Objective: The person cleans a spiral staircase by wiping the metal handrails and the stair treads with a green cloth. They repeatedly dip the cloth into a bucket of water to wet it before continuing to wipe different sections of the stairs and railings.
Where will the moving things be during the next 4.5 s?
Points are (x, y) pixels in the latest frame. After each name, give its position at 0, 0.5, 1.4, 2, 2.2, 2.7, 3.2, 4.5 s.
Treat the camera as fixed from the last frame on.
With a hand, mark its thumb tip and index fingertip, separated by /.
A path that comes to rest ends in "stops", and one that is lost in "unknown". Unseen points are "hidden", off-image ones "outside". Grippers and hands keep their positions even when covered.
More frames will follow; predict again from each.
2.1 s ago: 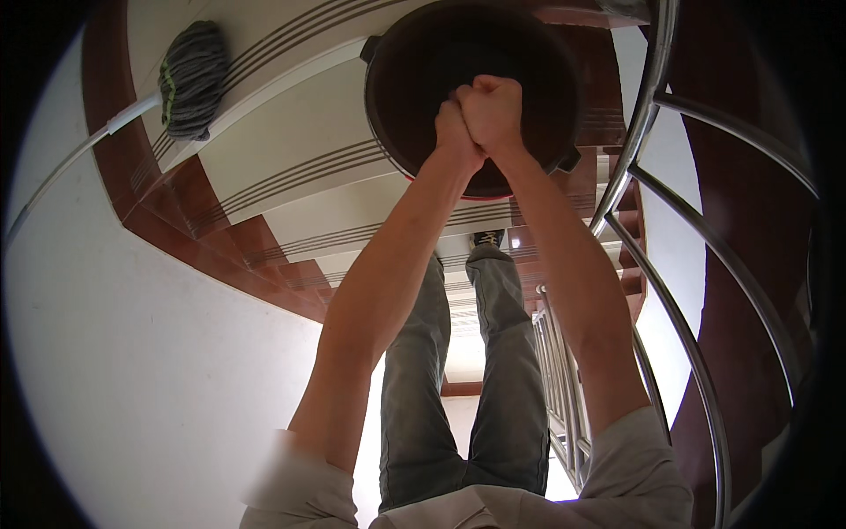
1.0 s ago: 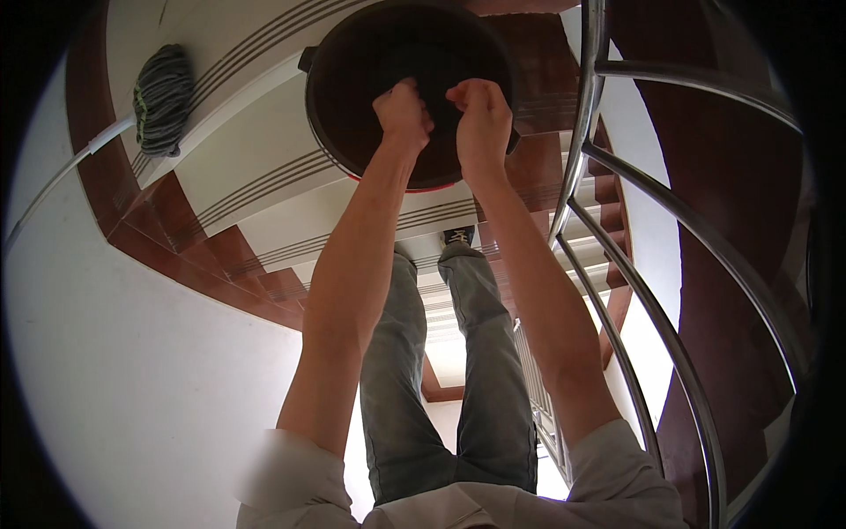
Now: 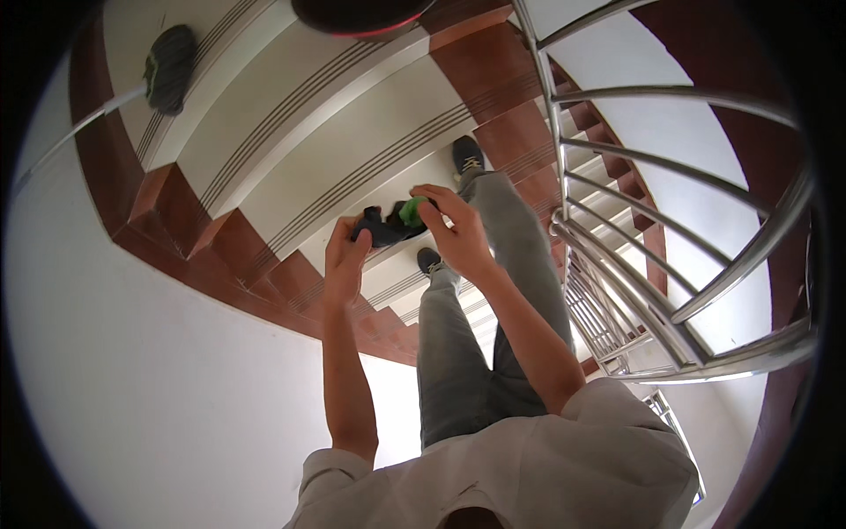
green cloth with black trim: (390, 225) (435, 302) (509, 231) (501, 173) (494, 151) (516, 122) (503, 122) (322, 245)
left hand: (361, 227)/(366, 219) (392, 314)/(368, 299) (478, 223)/(471, 223) (480, 161)/(471, 157) (491, 150)/(487, 138) (519, 133)/(512, 108) (505, 132)/(498, 111) (331, 248)/(309, 241)
right hand: (423, 203)/(413, 193) (472, 271)/(459, 259) (543, 214)/(541, 206) (528, 153)/(533, 148) (510, 146)/(517, 131) (511, 118)/(518, 102) (494, 118)/(503, 100) (313, 253)/(310, 231)

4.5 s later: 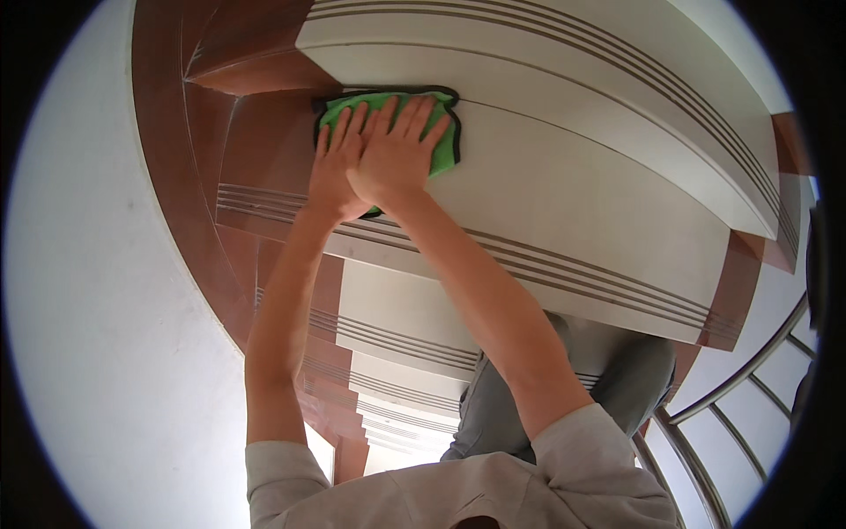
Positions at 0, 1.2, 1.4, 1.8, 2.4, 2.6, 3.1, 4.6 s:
green cloth with black trim: (386, 143) (412, 143) (477, 157) (584, 214) (684, 260) (710, 285) (718, 306) (434, 206)
left hand: (389, 169)/(376, 111) (436, 169)/(400, 110) (496, 190)/(474, 127) (582, 244)/(586, 192) (694, 277)/(702, 245) (717, 301)/(728, 277) (719, 329)/(738, 304) (452, 227)/(437, 165)
right hand: (358, 135)/(397, 99) (394, 146)/(404, 104) (463, 164)/(478, 121) (594, 225)/(602, 189) (690, 278)/(702, 254) (712, 301)/(723, 287) (722, 309)/(734, 300) (413, 197)/(451, 157)

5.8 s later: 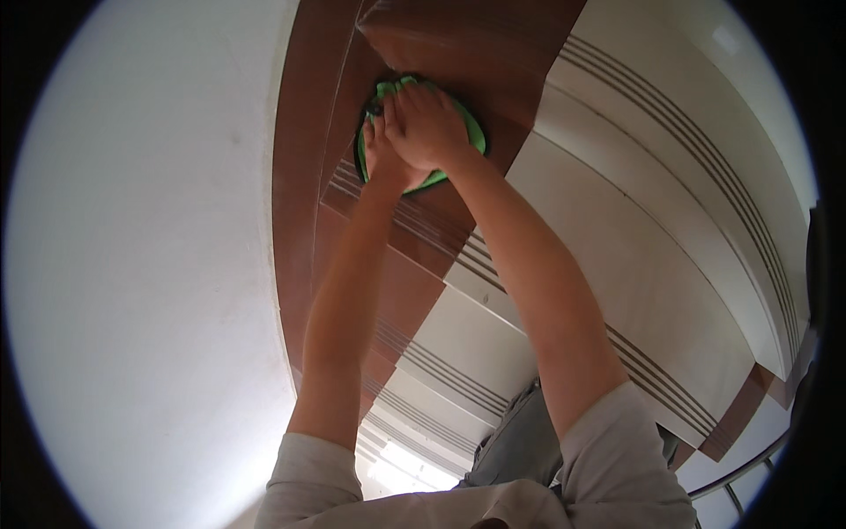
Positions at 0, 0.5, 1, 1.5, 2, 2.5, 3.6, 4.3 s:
green cloth with black trim: (420, 135) (423, 181) (423, 213) (487, 255) (606, 330) (682, 377) (719, 413) (705, 405)
left hand: (437, 150)/(403, 99) (447, 196)/(404, 141) (452, 227)/(402, 185) (512, 264)/(468, 223) (617, 339)/(606, 302) (677, 394)/(692, 359) (701, 433)/(726, 425) (684, 428)/(712, 416)
right hand: (387, 121)/(395, 95) (399, 171)/(405, 134) (402, 219)/(403, 179) (469, 261)/(469, 217) (600, 338)/(610, 297) (681, 386)/(695, 358) (723, 425)/(725, 426) (704, 411)/(712, 413)

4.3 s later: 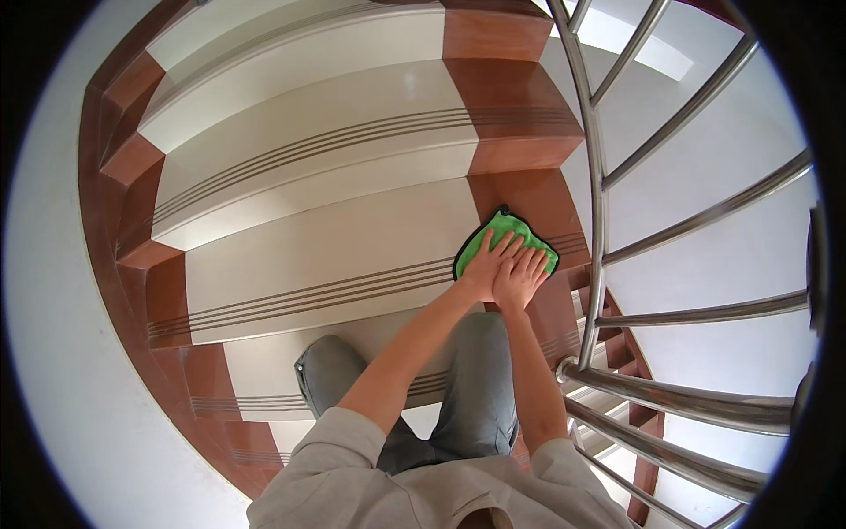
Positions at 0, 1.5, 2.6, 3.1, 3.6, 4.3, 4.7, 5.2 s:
green cloth with black trim: (505, 254) (260, 305) (180, 300) (175, 289) (173, 288) (173, 300) (176, 321) (198, 327)
left hand: (510, 289)/(526, 251) (275, 327)/(264, 291) (201, 306)/(169, 285) (189, 286)/(160, 275) (185, 284)/(163, 274) (185, 300)/(165, 293) (188, 319)/(163, 312) (221, 323)/(203, 320)
right hand: (508, 258)/(533, 249) (252, 318)/(266, 289) (167, 303)/(166, 281) (162, 296)/(158, 270) (161, 294)/(158, 269) (161, 310)/(158, 279) (165, 333)/(160, 305) (191, 348)/(174, 334)

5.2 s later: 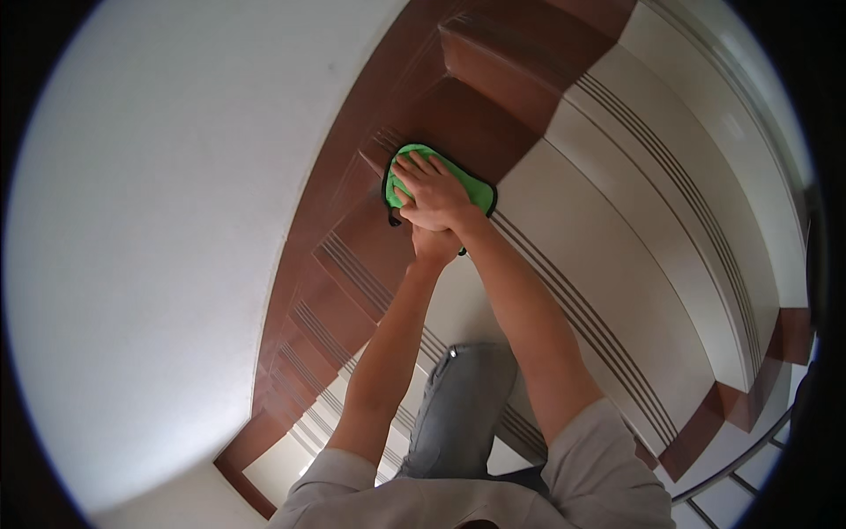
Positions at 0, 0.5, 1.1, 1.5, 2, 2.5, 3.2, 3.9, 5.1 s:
green cloth with black trim: (438, 194) (513, 262) (602, 357) (640, 416) (672, 448) (674, 443) (645, 398) (521, 249) (474, 209)
left hand: (470, 222)/(448, 192) (538, 291)/(523, 264) (614, 382)/(610, 358) (644, 441)/(647, 417) (644, 467)/(663, 448) (664, 455)/(683, 444) (617, 410)/(644, 390) (490, 266)/(506, 230) (449, 229)/(453, 193)
right hand: (405, 203)/(398, 166) (484, 271)/(471, 239) (577, 363)/(589, 330) (624, 419)/(641, 395) (674, 450)/(688, 443) (676, 450)/(681, 453) (643, 398)/(664, 396) (513, 236)/(539, 210) (460, 199)/(478, 170)

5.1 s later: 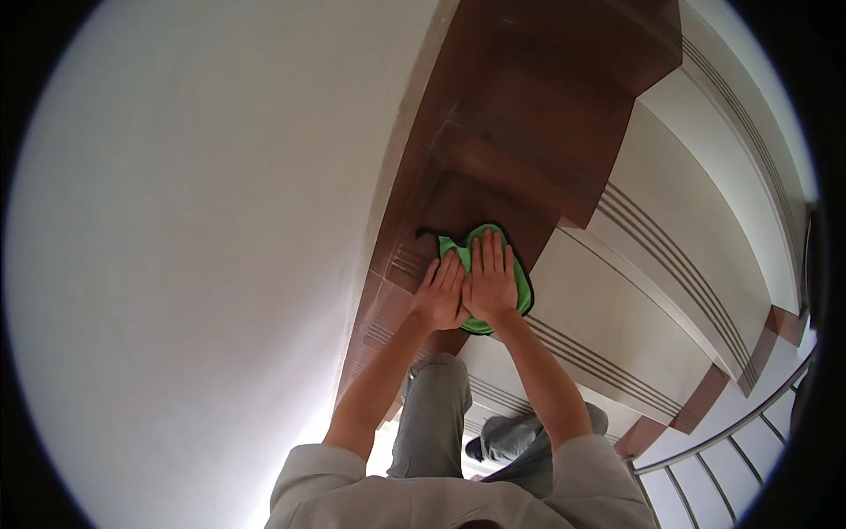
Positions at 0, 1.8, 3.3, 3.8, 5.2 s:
green cloth with black trim: (482, 278) (601, 249) (513, 182) (618, 257) (490, 142)
left hand: (464, 298)/(459, 263) (468, 315)/(482, 302) (504, 217)/(521, 193) (532, 247)/(528, 212) (463, 190)/(462, 149)
right hand: (468, 275)/(478, 240) (569, 226)/(594, 212) (486, 172)/(467, 156) (594, 247)/(583, 226) (446, 126)/(470, 96)

